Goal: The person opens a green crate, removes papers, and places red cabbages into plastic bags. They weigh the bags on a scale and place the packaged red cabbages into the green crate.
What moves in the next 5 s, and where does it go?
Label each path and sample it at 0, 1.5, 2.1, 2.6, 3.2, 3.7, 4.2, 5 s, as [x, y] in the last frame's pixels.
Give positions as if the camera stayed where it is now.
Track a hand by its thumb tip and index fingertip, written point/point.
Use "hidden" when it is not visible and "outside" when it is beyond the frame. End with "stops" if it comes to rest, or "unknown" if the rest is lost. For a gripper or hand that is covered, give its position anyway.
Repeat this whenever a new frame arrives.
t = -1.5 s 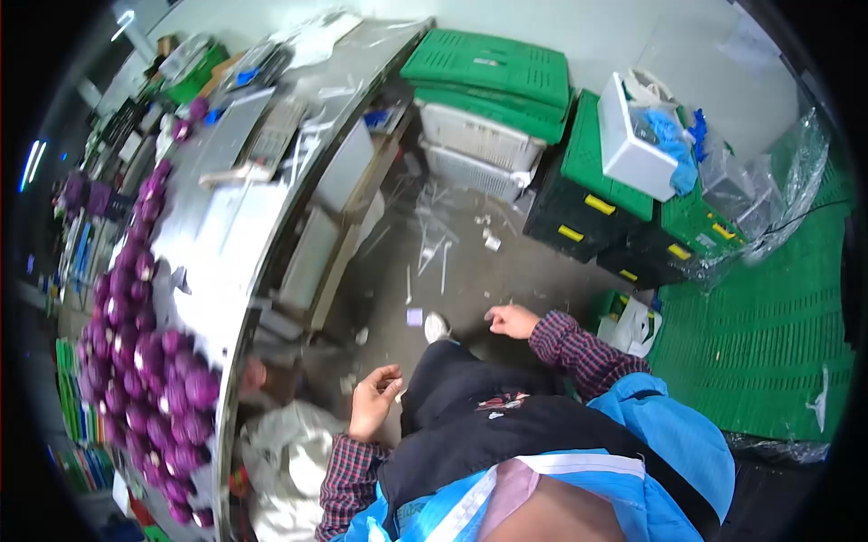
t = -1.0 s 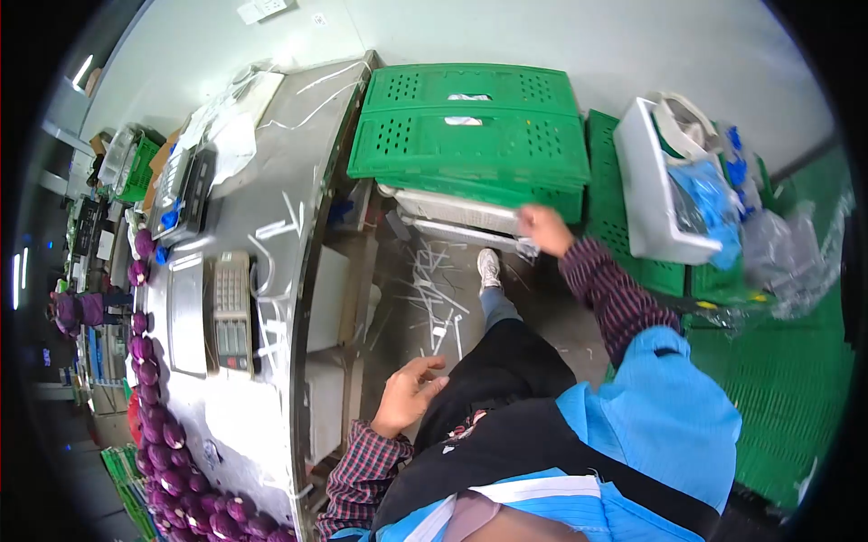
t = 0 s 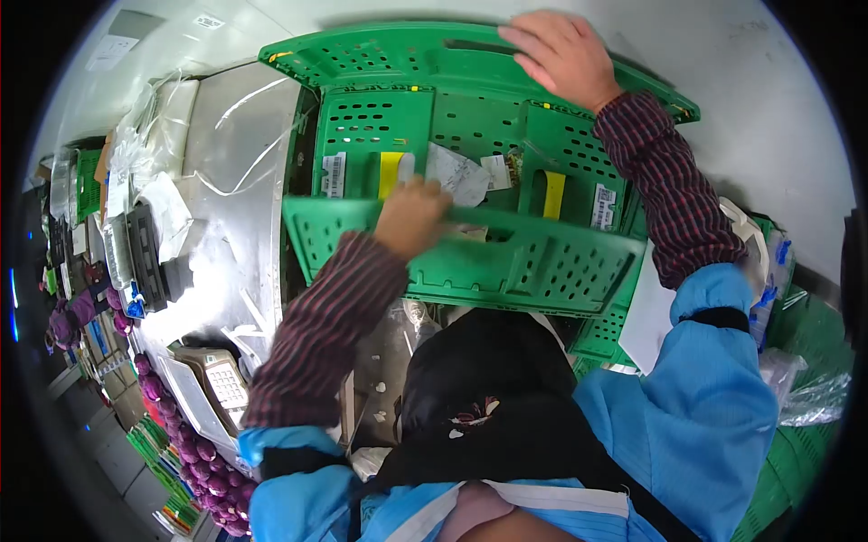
green folding crate: [468, 169] [399, 217] stops
bunch of papers: [458, 176] [385, 196] [375, 152] [340, 486] [359, 489] [342, 474] hidden hidden
left hand: [449, 235]/[442, 211] [321, 386]/[318, 384] [349, 437]/[337, 418] [362, 481]/[354, 467] [365, 484]/[373, 479] [348, 468]/[353, 464] [339, 469]/[340, 473] [333, 394]/[317, 376]
right hand: [521, 70]/[510, 32] [445, 226]/[415, 160] [402, 209]/[412, 199] [371, 484]/[356, 481] [359, 474]/[349, 467] [350, 463]/[345, 453] [349, 469]/[342, 461] [417, 334]/[397, 327]

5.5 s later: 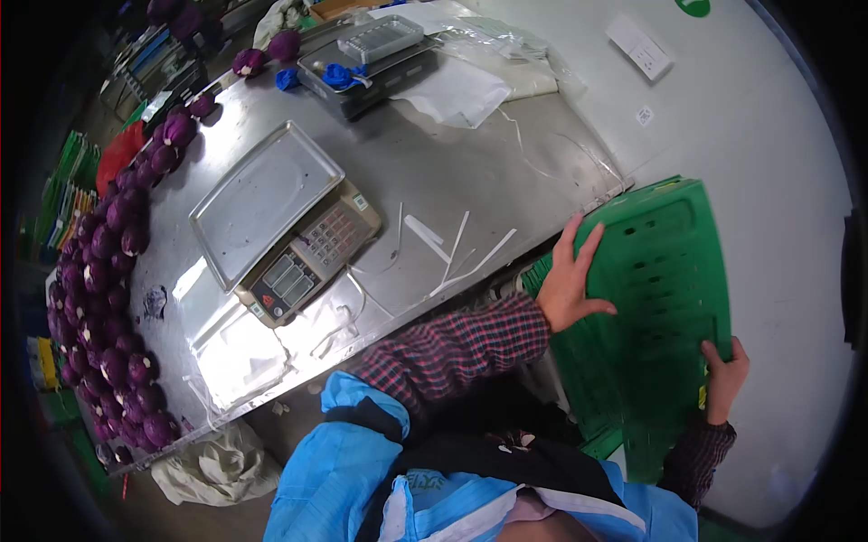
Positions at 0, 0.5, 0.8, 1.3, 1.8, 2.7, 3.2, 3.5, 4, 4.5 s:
green folding crate: [651, 312] [517, 242] [477, 181] [249, 258] stops
clear plastic bag: hidden hidden [222, 368] [234, 366] [216, 363] [158, 397] [133, 375] [118, 382] [131, 399] [139, 412]
red cabbage: hidden hidden hidden hidden hidden hidden hidden [144, 353] [177, 379] [187, 388]
left hand: [604, 308]/[585, 219] [404, 303]/[392, 266] [233, 381]/[228, 377] [218, 365]/[216, 365] [171, 376]/[173, 380] [133, 390]/[132, 381] [107, 384]/[110, 382] [101, 387]/[103, 385] [117, 395]/[115, 395] [155, 427]/[149, 423]
right hand: [703, 344]/[713, 339] [531, 232]/[560, 212] [465, 184]/[488, 154] [281, 297]/[261, 275] [364, 223]/[380, 207] [143, 344]/[146, 341] [104, 345]/[106, 344] [99, 340]/[101, 341] [137, 398]/[133, 393] [133, 409]/[133, 399]

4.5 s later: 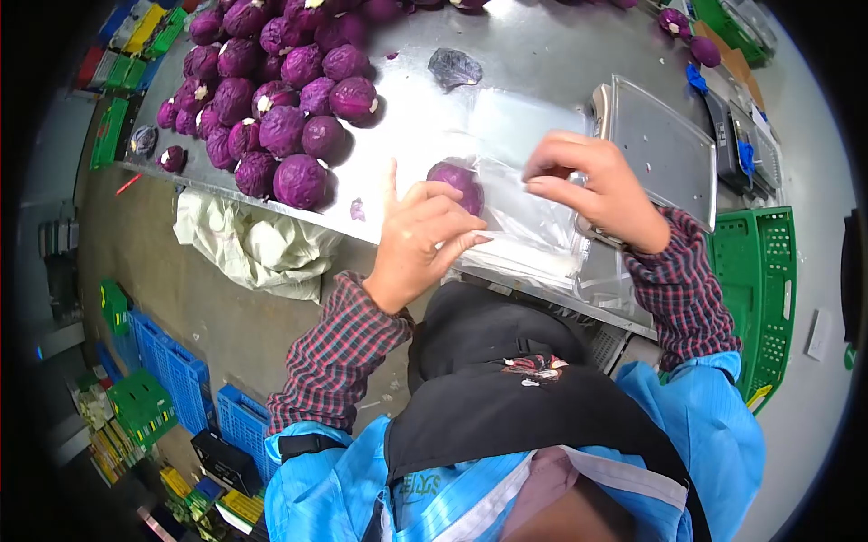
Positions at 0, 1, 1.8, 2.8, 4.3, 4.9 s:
clear plastic bag: [495, 203] [464, 205] [458, 199] [441, 176] [680, 163] [676, 151]
red cabbage: [454, 190] [454, 190] [454, 190] [440, 178] [672, 170] [679, 154]
left hand: [478, 239]/[479, 226] [443, 266]/[434, 258] [462, 238]/[409, 209] [367, 193]/[384, 190] [668, 117]/[659, 126] [595, 120]/[591, 117]
right hand: [532, 206]/[535, 190] [624, 256]/[612, 243] [471, 161]/[464, 159] [503, 123]/[501, 137] [723, 202]/[727, 191] [751, 258]/[757, 265]

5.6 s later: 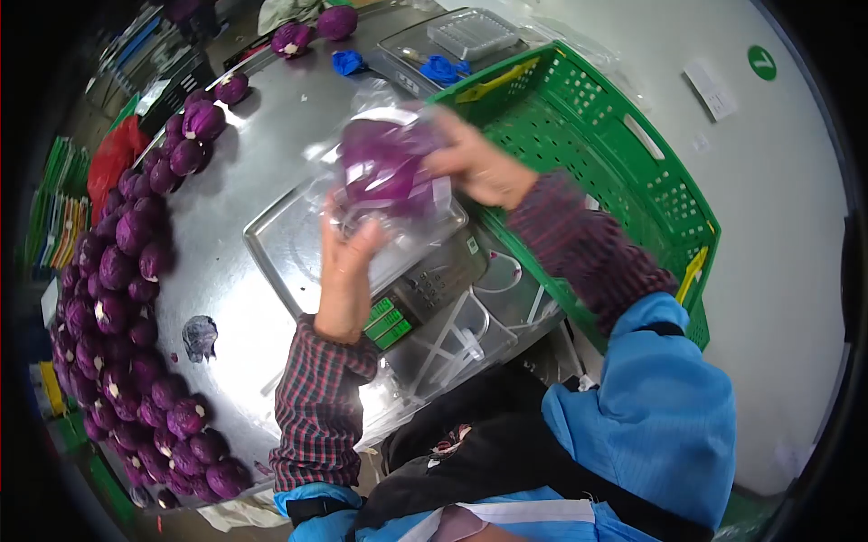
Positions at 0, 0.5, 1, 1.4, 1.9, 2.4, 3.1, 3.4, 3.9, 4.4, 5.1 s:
green folding crate: [590, 183] [590, 183] [580, 180] [575, 181] [571, 170] [564, 180] [570, 213] stops
clear plastic bag: [384, 163] [542, 127] [524, 127] [524, 127] [524, 127] [524, 127] hidden hidden hidden hidden hidden
red cabbage: [388, 163] [545, 126] [525, 124] [525, 124] [525, 124] [525, 124] hidden hidden hidden hidden hidden
clear plastic bag: hidden hidden hidden hidden hidden hidden [329, 394] [302, 408] [280, 418] [266, 389] [211, 459]
red cabbage: [189, 415] [189, 415] [189, 415] [189, 415] [189, 415] [189, 415] [189, 415] [189, 415] [181, 420] [293, 406] [195, 472]
left hand: [368, 219]/[362, 180] [442, 174]/[448, 159] [523, 61]/[511, 53] [525, 59]/[511, 56] [523, 62]/[510, 59] [520, 62]/[515, 58] [319, 404]/[312, 399] [306, 417]/[300, 414] [279, 429]/[279, 424] [281, 414]/[284, 411] [216, 468]/[211, 466]
right hand: [427, 170]/[404, 119] [570, 124]/[561, 110] [593, 79]/[602, 80] [598, 84]/[606, 89] [564, 54]/[569, 42] [552, 52]/[558, 44] [356, 60]/[342, 43] [176, 384]/[169, 360] [177, 425]/[182, 397] [283, 410]/[295, 385] [175, 428]/[174, 411]

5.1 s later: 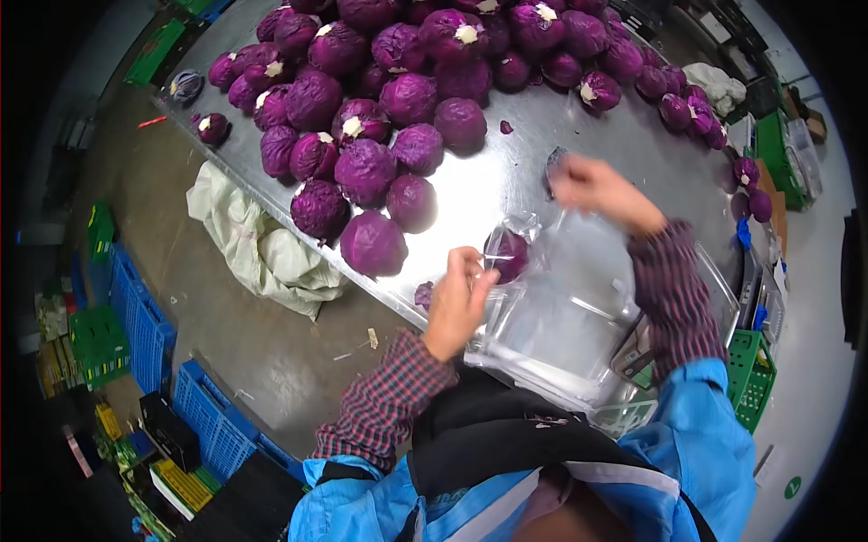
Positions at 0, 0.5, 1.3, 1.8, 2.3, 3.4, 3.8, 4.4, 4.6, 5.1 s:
clear plastic bag: [505, 264] [450, 298] [559, 273] [543, 319] [517, 278] [495, 352] [498, 336] [505, 322] [514, 319] [510, 325]
red cabbage: [505, 253] [505, 253] [505, 253] [505, 253] [536, 249] [537, 282] [537, 282] [537, 282] [540, 283] [535, 314]
red cabbage: [460, 123] [470, 130] [581, 316] [538, 351] [489, 270] [491, 307] [491, 307] [491, 307] [493, 307] [489, 319]
left hand: [491, 274]/[478, 260] [452, 327]/[459, 290] [542, 334]/[569, 258] [514, 375]/[572, 320] [469, 324]/[511, 266] [463, 380]/[464, 382] [467, 387]/[466, 388] [464, 367]/[470, 365] [470, 346]/[472, 342] [457, 298]/[465, 319]
right hand: [552, 204]/[551, 188] [459, 125]/[482, 106] [619, 358]/[601, 283] [551, 342]/[529, 325] [560, 287]/[572, 261] [514, 421]/[522, 409] [467, 417]/[470, 409] [582, 367]/[561, 353] [556, 348]/[541, 338] [578, 324]/[561, 334]

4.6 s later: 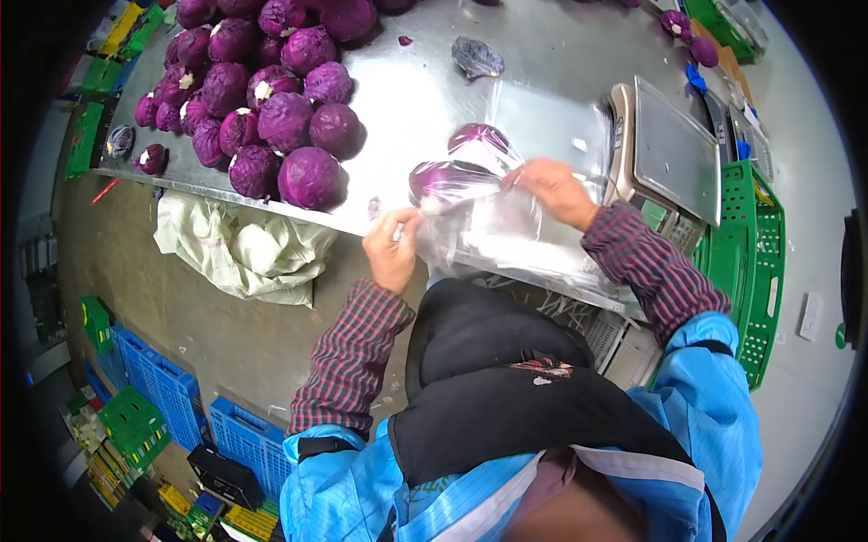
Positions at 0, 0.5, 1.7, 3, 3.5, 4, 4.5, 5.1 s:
green folding crate: [746, 264] [746, 264] [746, 264] [746, 264] [738, 279] [752, 240] stops
clear plastic bag: [464, 190] [463, 200] [462, 187] [737, 340] [739, 337] hidden hidden hidden
red cabbage: [479, 149] [488, 183] [491, 185] [735, 351] [741, 326] hidden hidden hidden
red cabbage: [438, 186] [440, 201] [428, 192] [738, 329] [736, 352] hidden hidden hidden
clear plastic bag: hidden hidden [549, 229] hidden hidden [551, 199] [504, 165] [407, 182]
left hand: [423, 226]/[422, 220] [391, 183]/[409, 202] [432, 169]/[432, 158] [747, 338]/[744, 331] [694, 248]/[688, 239] [516, 219]/[517, 208] [537, 165]/[532, 167] [436, 206]/[444, 198]
right hand: [518, 202]/[497, 196] [533, 171]/[521, 190] [519, 151]/[501, 153] [742, 348]/[748, 353] [768, 305]/[771, 299] [608, 193]/[600, 171] [540, 193]/[532, 174] [312, 128]/[336, 105]

